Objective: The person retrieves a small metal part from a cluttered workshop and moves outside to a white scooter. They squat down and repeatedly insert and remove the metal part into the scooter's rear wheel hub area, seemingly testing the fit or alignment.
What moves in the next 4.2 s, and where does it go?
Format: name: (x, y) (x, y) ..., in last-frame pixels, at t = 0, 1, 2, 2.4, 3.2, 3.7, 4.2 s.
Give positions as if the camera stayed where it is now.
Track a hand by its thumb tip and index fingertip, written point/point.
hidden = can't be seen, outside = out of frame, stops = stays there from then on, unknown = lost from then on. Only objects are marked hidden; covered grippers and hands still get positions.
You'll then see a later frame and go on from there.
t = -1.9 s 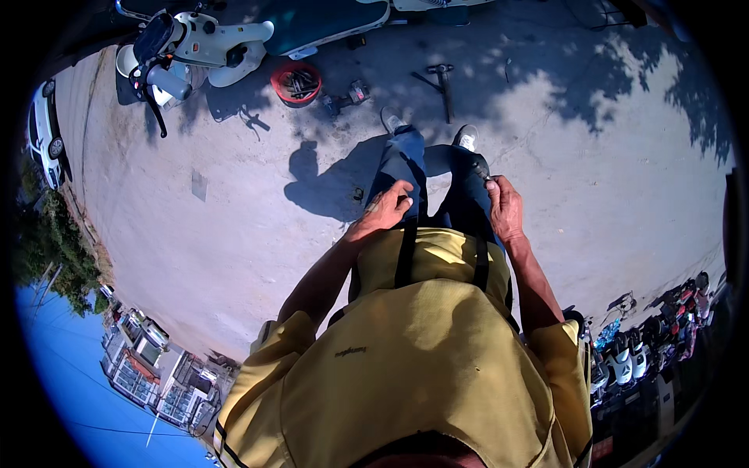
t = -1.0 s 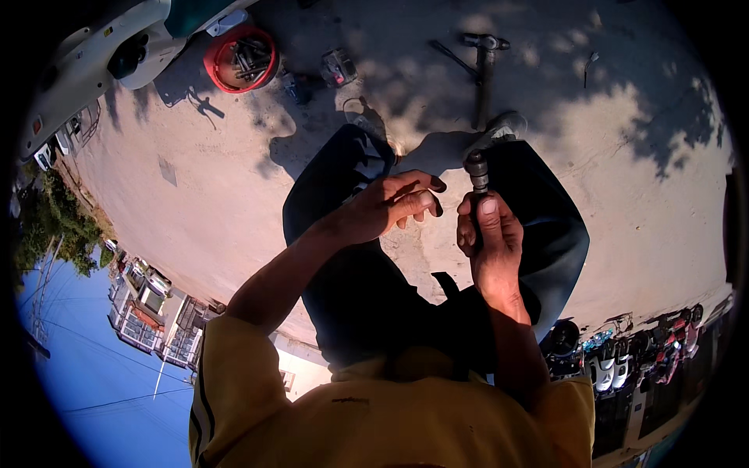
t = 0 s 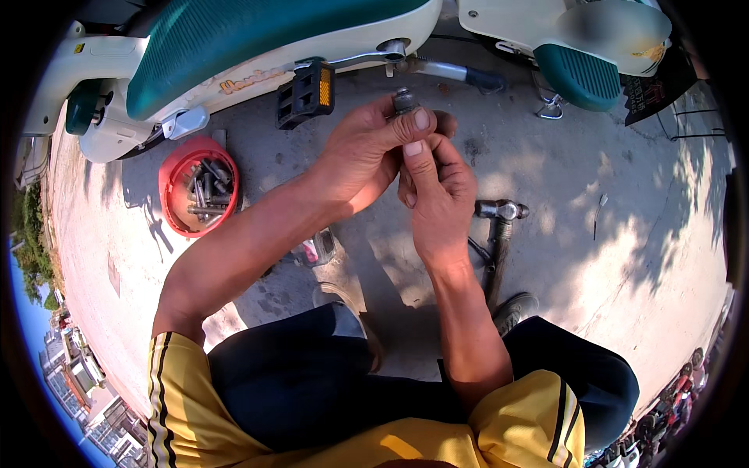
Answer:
dark metal crank puller tool: (406, 111) (413, 126) (412, 148) (412, 143) (407, 137) (408, 117) (399, 84)
left hand: (418, 115)/(437, 116) (420, 122)/(428, 119) (422, 163)/(423, 134) (425, 154)/(438, 144) (410, 105)/(435, 121) (395, 97)/(426, 109) (382, 71)/(409, 83)
right hand: (416, 136)/(399, 144) (411, 151)/(408, 144) (403, 183)/(409, 161) (412, 177)/(409, 168) (406, 153)/(399, 147) (402, 135)/(398, 131) (393, 91)/(379, 100)

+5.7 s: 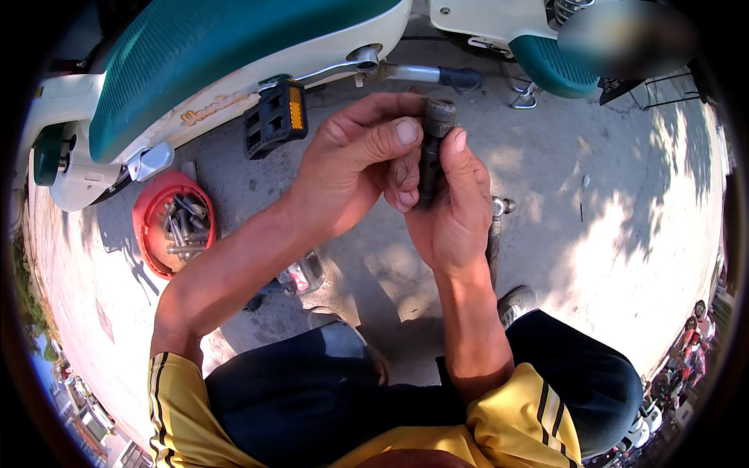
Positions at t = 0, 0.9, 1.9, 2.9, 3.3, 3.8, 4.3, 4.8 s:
dark metal crank puller tool: (434, 143) (482, 163) (462, 160) (456, 154) (452, 156) (455, 158) (454, 158) (379, 104)
left hand: (398, 120)/(427, 104) (463, 144)/(489, 126) (481, 153)/(460, 129) (468, 137)/(463, 130) (474, 150)/(452, 132) (469, 150)/(467, 129) (482, 158)/(452, 133) (359, 101)/(377, 112)
right hand: (468, 131)/(411, 148) (511, 142)/(478, 219) (485, 146)/(440, 153) (476, 140)/(445, 183) (470, 142)/(432, 170) (475, 141)/(436, 175) (471, 144)/(433, 173) (381, 98)/(371, 115)

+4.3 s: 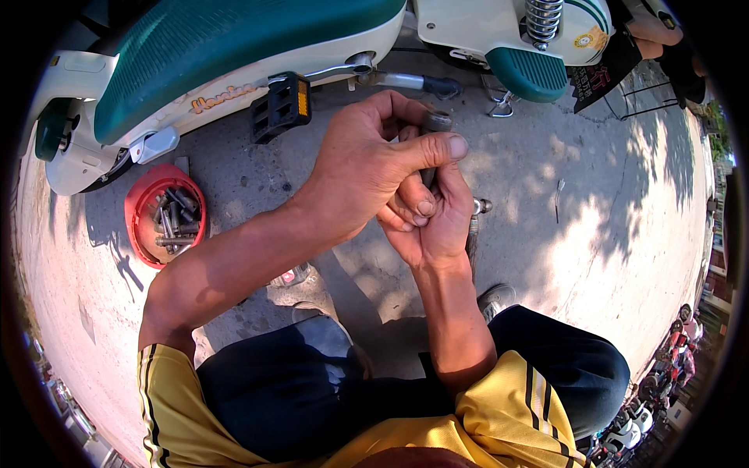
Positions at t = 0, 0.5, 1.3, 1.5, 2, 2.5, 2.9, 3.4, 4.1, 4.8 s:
dark metal crank puller tool: (433, 145) (370, 104) (368, 102) (366, 103) (370, 107) (370, 106) (369, 105) stops
left hand: (456, 141)/(432, 125) (353, 101)/(367, 111) (348, 85)/(357, 95) (350, 83)/(357, 91) (338, 83)/(352, 93) (334, 99)/(357, 107) (336, 107)/(356, 107) (334, 111)/(352, 116) stops
right hand: (448, 136)/(415, 156) (372, 98)/(361, 114) (372, 79)/(356, 102) (366, 75)/(355, 99) (374, 77)/(348, 93) (372, 74)/(358, 92) (378, 71)/(354, 90) (370, 71)/(352, 90) stops

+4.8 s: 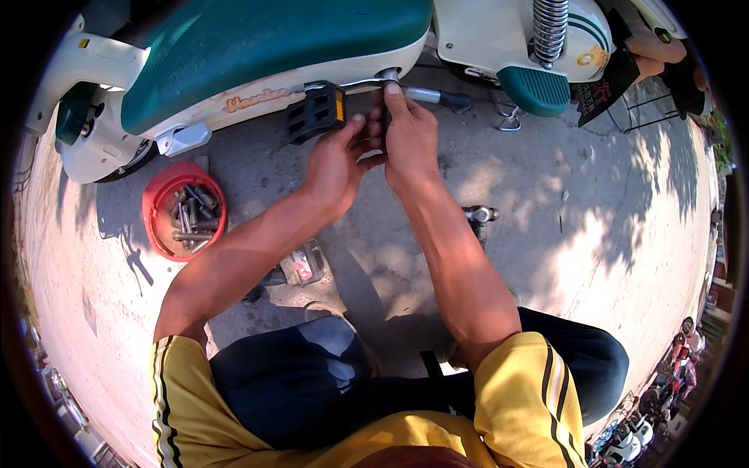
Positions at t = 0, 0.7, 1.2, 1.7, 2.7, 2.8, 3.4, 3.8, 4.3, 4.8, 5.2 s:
dark metal crank puller tool: (387, 115) (405, 145) (396, 138) (389, 128) (393, 122) (393, 122) (387, 121) (390, 124) (392, 120) (388, 122) (386, 122)
left hand: (357, 119)/(373, 122) (409, 146)/(407, 150) (388, 143)/(405, 147) (380, 119)/(399, 126) (381, 119)/(395, 128) (381, 119)/(395, 127) (381, 120)/(398, 137) (384, 125)/(400, 138) (383, 125)/(397, 138) (374, 124)/(388, 139) (322, 129)/(351, 139)
right hand: (392, 87)/(374, 105) (420, 107)/(393, 114) (408, 108)/(384, 126) (390, 90)/(377, 112) (395, 87)/(375, 105) (395, 87)/(377, 108) (388, 90)/(383, 112) (389, 92)/(392, 111) (398, 87)/(376, 107) (389, 91)/(376, 108) (385, 91)/(373, 108)

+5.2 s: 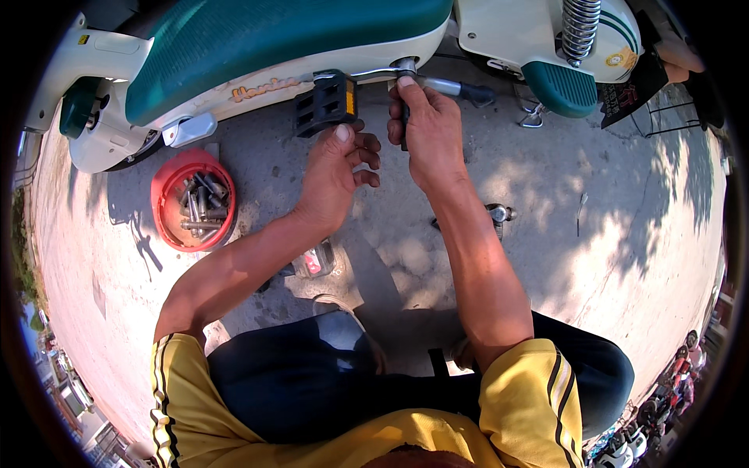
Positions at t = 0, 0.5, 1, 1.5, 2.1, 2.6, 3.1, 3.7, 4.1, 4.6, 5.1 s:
dark metal crank puller tool: (405, 113) (410, 110) (410, 107) (414, 108) (411, 109) (408, 107) (408, 105) (411, 146) (425, 163) (425, 153) (411, 144)
black pedal with metal crank arm: (325, 103) (332, 106) (343, 121) (362, 124) (361, 124) (360, 124) (360, 126) (359, 126) (346, 123) stops
left hand: (335, 120)/(367, 130) (315, 102)/(332, 109) (345, 113)/(347, 124) (363, 120)/(366, 137) (361, 120)/(365, 138) (361, 120)/(367, 140) (361, 121)/(366, 139) (348, 122)/(339, 127) (414, 186)/(418, 140) (425, 170)/(417, 142) (413, 150)/(401, 130)
right hand: (404, 81)/(391, 98) (410, 82)/(400, 103) (409, 79)/(398, 98) (418, 81)/(397, 91) (408, 79)/(400, 99) (408, 76)/(395, 99) (413, 78)/(393, 94) (418, 116)/(390, 132) (444, 168)/(411, 179) (409, 172)/(432, 154) (410, 165)/(421, 149)

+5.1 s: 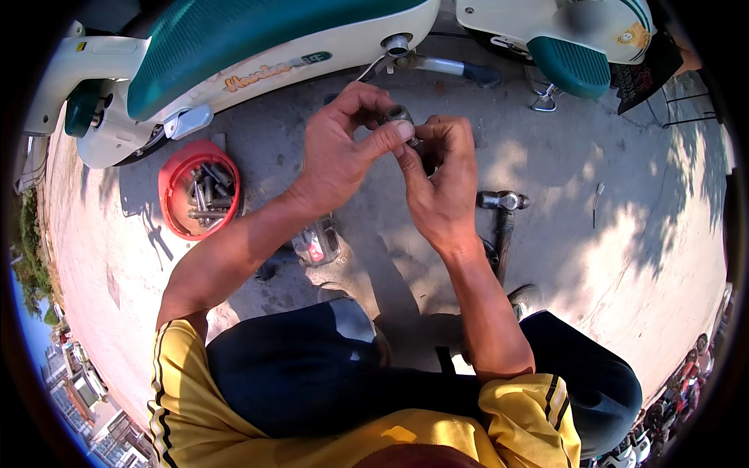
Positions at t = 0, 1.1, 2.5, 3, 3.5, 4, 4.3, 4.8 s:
dark metal crank puller tool: (405, 126) (425, 154) (414, 84) (405, 77) (408, 94) stops
black pedal with metal crank arm: (332, 102) (332, 102) (361, 109) stops
left hand: (406, 132)/(395, 112) (416, 167)/(409, 134) (365, 100)/(358, 93) (356, 107)/(351, 101) (357, 109)/(352, 104) stops
right hand: (406, 148)/(418, 132) (404, 156)/(427, 136) (406, 96)/(409, 103) (403, 71)/(391, 91) (407, 68)/(389, 81) (404, 61)/(392, 78) (405, 59)/(391, 75) (393, 61)/(396, 83)

